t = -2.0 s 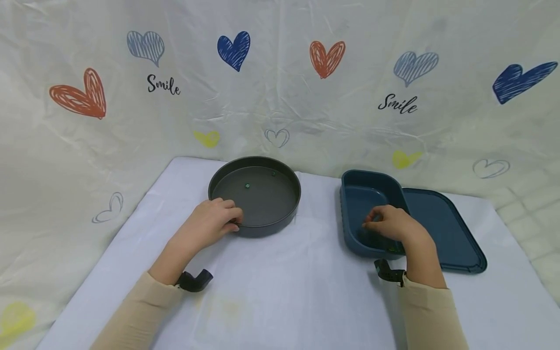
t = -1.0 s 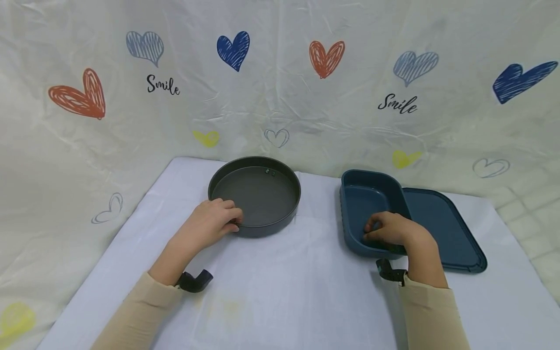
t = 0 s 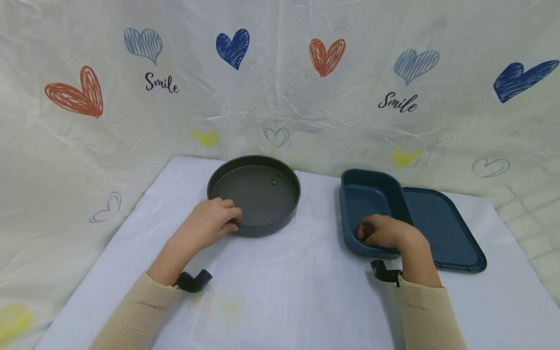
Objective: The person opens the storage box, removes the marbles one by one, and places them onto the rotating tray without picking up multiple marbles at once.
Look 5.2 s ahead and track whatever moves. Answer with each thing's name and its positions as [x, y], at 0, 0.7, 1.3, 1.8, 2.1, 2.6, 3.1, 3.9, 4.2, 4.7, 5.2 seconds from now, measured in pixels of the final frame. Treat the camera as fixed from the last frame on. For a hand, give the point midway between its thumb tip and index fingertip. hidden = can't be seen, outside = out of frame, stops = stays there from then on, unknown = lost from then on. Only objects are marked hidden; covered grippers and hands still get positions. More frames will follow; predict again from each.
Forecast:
green glass marble: hidden hidden hidden hidden [344, 203] [322, 205] [278, 201] [254, 201] [251, 203] [246, 210] [246, 216]
right hand: [372, 243] [371, 242] [363, 227] [359, 205] [352, 199] [329, 199] [288, 195] [263, 195] [261, 199] [259, 208] [259, 213]

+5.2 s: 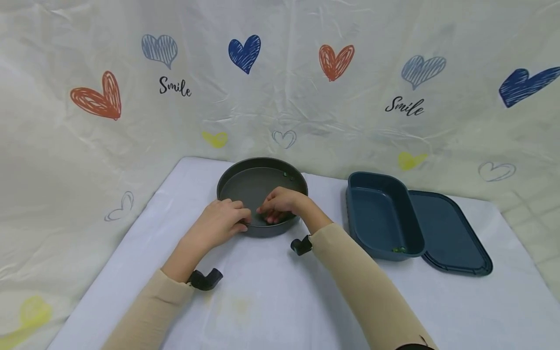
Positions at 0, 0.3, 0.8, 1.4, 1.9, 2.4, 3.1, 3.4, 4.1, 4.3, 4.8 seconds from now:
green glass marble: [260, 216] [260, 215] hidden hidden [301, 185] stops
right hand: [268, 214] [267, 214] [269, 204] [324, 209] [372, 209] [380, 216] [383, 222] [384, 226] [385, 236] [385, 239] [376, 242]

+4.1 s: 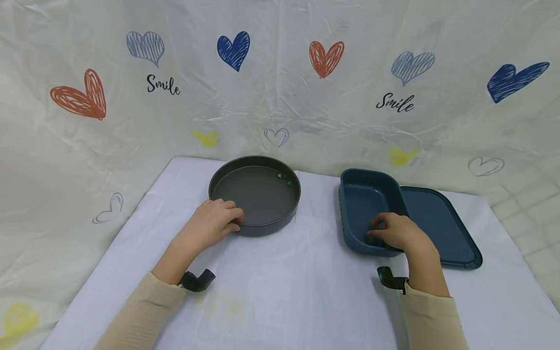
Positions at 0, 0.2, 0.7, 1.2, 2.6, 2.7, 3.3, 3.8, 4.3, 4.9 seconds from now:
green glass marble: hidden hidden hidden hidden hidden hidden [343, 209] [320, 208] [289, 203] [261, 201]
right hand: [377, 232] [377, 236] [368, 239] [360, 236] [359, 215] [358, 213] [350, 206] [327, 207] [298, 202] [269, 199]

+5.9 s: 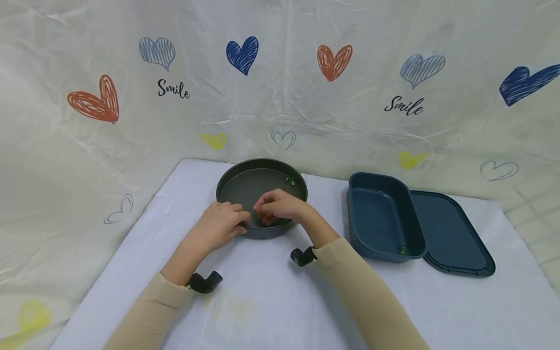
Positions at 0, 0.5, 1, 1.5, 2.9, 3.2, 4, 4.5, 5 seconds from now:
green glass marble: [256, 212] hidden hidden hidden [291, 179] stops
right hand: [265, 212] [263, 219] [264, 218] [279, 202] [374, 204] [382, 208] [383, 234] [384, 239] [379, 241]

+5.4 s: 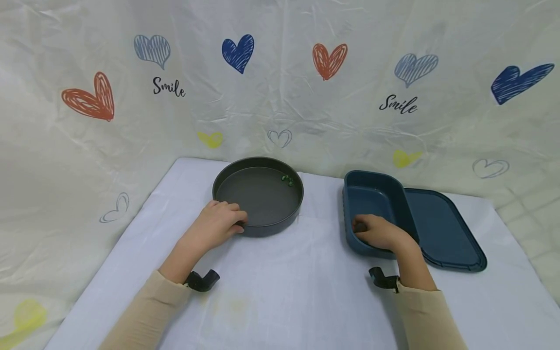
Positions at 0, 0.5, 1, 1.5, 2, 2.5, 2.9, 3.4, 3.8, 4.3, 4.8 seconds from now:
yellow-green glass marble: hidden hidden hidden [355, 215] [358, 204] [345, 201] [323, 197] [307, 176] [297, 183] [280, 195] [275, 199]
right hand: [360, 233] [358, 232] [359, 231] [362, 215] [365, 204] [352, 202] [331, 196] [315, 177] [305, 183] [288, 194] [281, 200]

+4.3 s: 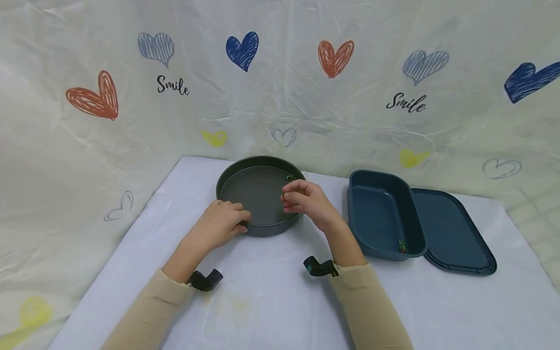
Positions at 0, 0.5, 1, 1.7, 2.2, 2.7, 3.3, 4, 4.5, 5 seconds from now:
yellow-green glass marble: [283, 194] [278, 199] [264, 208] hidden hidden hidden hidden hidden [238, 191] [238, 191]
right hand: [292, 194] [285, 200] [274, 209] [269, 215] [269, 217] [269, 217] [292, 201] [370, 212] [374, 227] [382, 234]

